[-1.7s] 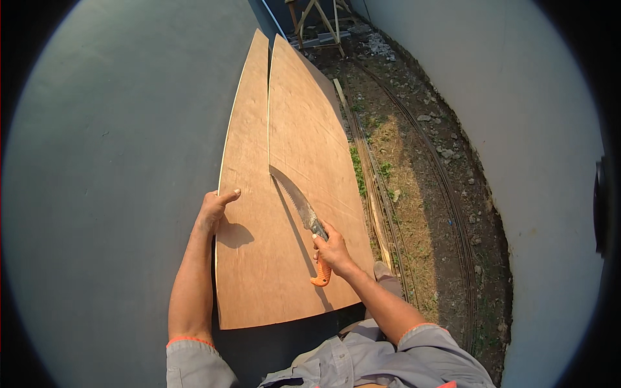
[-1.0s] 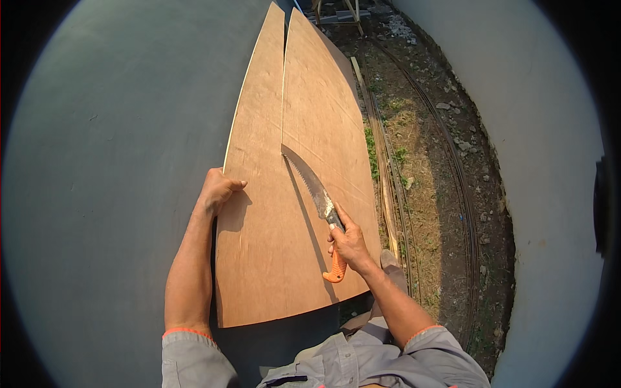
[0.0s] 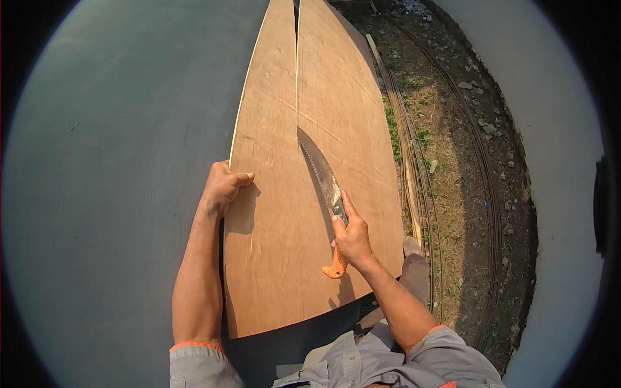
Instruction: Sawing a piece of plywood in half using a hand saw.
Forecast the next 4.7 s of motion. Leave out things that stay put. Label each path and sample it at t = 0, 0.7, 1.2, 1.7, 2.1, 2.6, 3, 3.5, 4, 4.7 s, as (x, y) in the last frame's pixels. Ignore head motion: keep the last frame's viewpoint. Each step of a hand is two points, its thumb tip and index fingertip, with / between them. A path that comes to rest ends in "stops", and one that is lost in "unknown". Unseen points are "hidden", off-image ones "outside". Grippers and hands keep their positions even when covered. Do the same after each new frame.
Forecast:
curved hand saw with orange handle: (335, 199) (336, 229) (332, 203) (315, 173) (315, 169) (318, 183) (319, 180) (325, 211) (343, 238) (318, 196)
right hand: (334, 219)/(342, 193) (333, 237)/(343, 205) (331, 221)/(339, 193) (318, 200)/(326, 176) (315, 198)/(325, 173) (318, 208)/(326, 181) (316, 206)/(324, 180) (331, 236)/(339, 204) (339, 253)/(346, 220) (324, 221)/(331, 192)

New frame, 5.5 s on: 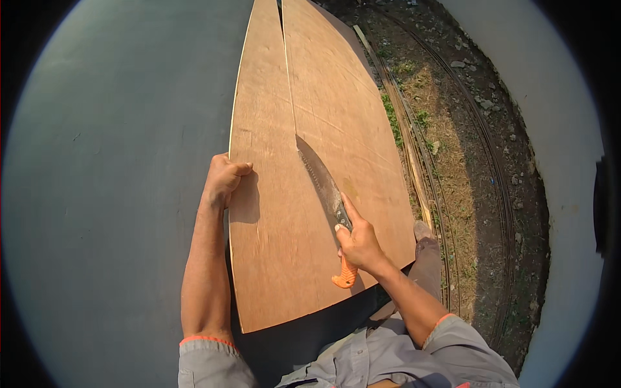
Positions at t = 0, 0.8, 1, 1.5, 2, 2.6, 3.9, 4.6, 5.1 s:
curved hand saw with orange handle: (337, 206) (337, 208) (339, 203) (321, 180) (333, 212) (356, 240) (365, 237) (381, 231) (380, 236)
large plywood sheet: (312, 155) (314, 155) (318, 154) (324, 150) (319, 156) (317, 161) (319, 153) (300, 172) (316, 217)
left hand: (249, 164)/(249, 161) (251, 164)/(251, 161) (254, 161)/(254, 158) (257, 159)/(257, 156) (252, 160)/(252, 157) (252, 163)/(251, 162) (260, 164)/(258, 161) (267, 187)/(268, 183) (298, 250)/(288, 239)
right hand: (336, 221)/(340, 188) (341, 227)/(343, 195) (344, 224)/(347, 193) (329, 207)/(333, 179) (339, 234)/(343, 202) (352, 260)/(357, 225) (373, 269)/(377, 235) (387, 261)/(390, 255) (386, 267)/(390, 263)

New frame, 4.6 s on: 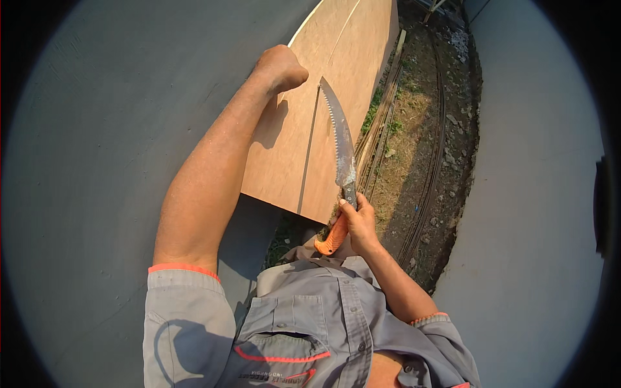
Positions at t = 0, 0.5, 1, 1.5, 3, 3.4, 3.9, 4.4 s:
curved hand saw with orange handle: (346, 175) (347, 177) (347, 178) (349, 177) (325, 192) (324, 196) (321, 197) (318, 178)
large plywood sheet: (325, 87) (299, 131) (292, 140) (291, 133) (333, 106) (338, 108) (335, 105) (337, 103)
left hand: (289, 77)/(287, 76) (261, 150)/(256, 136) (250, 152)/(248, 148) (290, 86)/(297, 92) (282, 85)/(278, 81) (283, 83)/(282, 79) (279, 78)/(277, 75) (276, 75)/(275, 74)
right hand: (339, 201)/(341, 198) (340, 204)/(341, 204) (343, 204)/(343, 205) (346, 201)/(344, 202) (316, 205)/(335, 180) (315, 210)/(333, 185) (312, 213)/(328, 188) (314, 195)/(326, 171)

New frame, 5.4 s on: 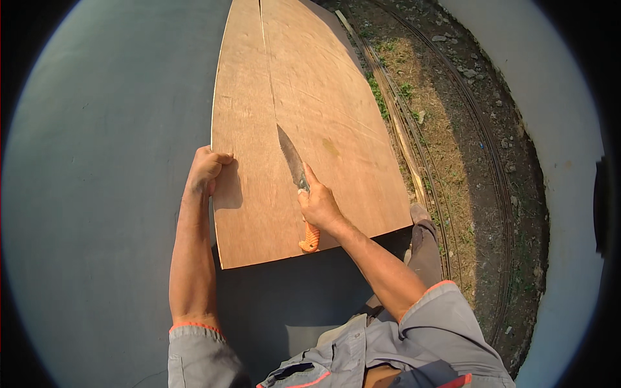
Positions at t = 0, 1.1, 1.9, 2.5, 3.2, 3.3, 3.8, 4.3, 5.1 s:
curved hand saw with orange handle: (300, 178) (330, 231) (337, 240) (303, 189) (311, 194) (317, 192) (321, 193) (323, 195) (341, 224)
large plywood sheet: (301, 126) (291, 131) (286, 132) (300, 129) (288, 130) (289, 129) (282, 124) (276, 121) (286, 137)
left hand: (229, 156)/(230, 154) (222, 157)/(225, 155) (218, 156)/(220, 155) (231, 153)/(233, 151) (233, 152)/(235, 148) (236, 149)/(238, 145) (241, 147)/(241, 145) (237, 148)/(238, 152) (237, 176)/(236, 171)
right hand: (311, 202)/(314, 174) (336, 254)/(339, 219) (339, 262)/(341, 225) (313, 215)/(316, 184) (315, 211)/(319, 183) (319, 210)/(322, 184) (325, 215)/(325, 192) (330, 220)/(332, 193) (347, 247)/(348, 213)

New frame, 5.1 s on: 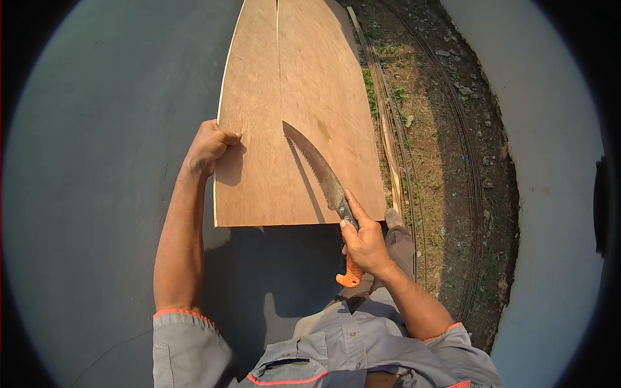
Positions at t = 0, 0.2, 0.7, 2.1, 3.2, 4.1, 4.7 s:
curved hand saw with orange handle: (337, 199) (310, 178) (305, 165) (330, 217) (313, 189) (309, 190) (345, 254)
large plywood sheet: (296, 107) (304, 104) (306, 105) (297, 112) (314, 110) (311, 113) (300, 113)
right hand: (340, 222)/(344, 190) (315, 199)/(321, 169) (312, 185)/(318, 159) (330, 233)/(334, 199) (318, 214)/(322, 183) (313, 210)/(319, 181) (343, 270)/(349, 234)

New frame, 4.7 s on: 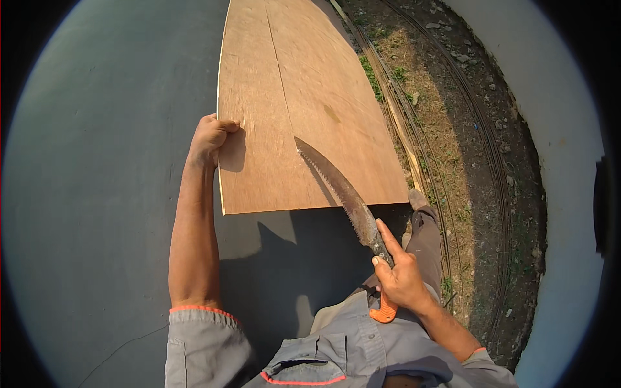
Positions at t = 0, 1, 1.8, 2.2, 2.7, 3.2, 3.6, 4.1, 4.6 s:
curved hand saw with orange handle: (369, 233) (362, 213) (367, 199) (369, 189) (373, 188) (371, 190) (369, 190) (369, 192) (366, 197)
large plywood sheet: (300, 99) (305, 92) (282, 98) (274, 158) (253, 171) (246, 166) (257, 152) (256, 149) (276, 120)
left hand: (233, 124)/(235, 122) (237, 123)/(240, 121) (245, 129)/(249, 147) (240, 152)/(249, 157) (238, 169)/(244, 175) (232, 181)/(239, 183) (229, 174)/(234, 175) (228, 168)/(235, 172) (244, 170)/(239, 172)
right hand: (368, 250)/(370, 210) (373, 242)/(373, 204) (380, 224)/(377, 194) (387, 215)/(386, 184) (387, 214)/(387, 206) (389, 216)/(385, 210) (383, 216)/(384, 210) (380, 216)/(382, 211) (383, 223)/(377, 195)

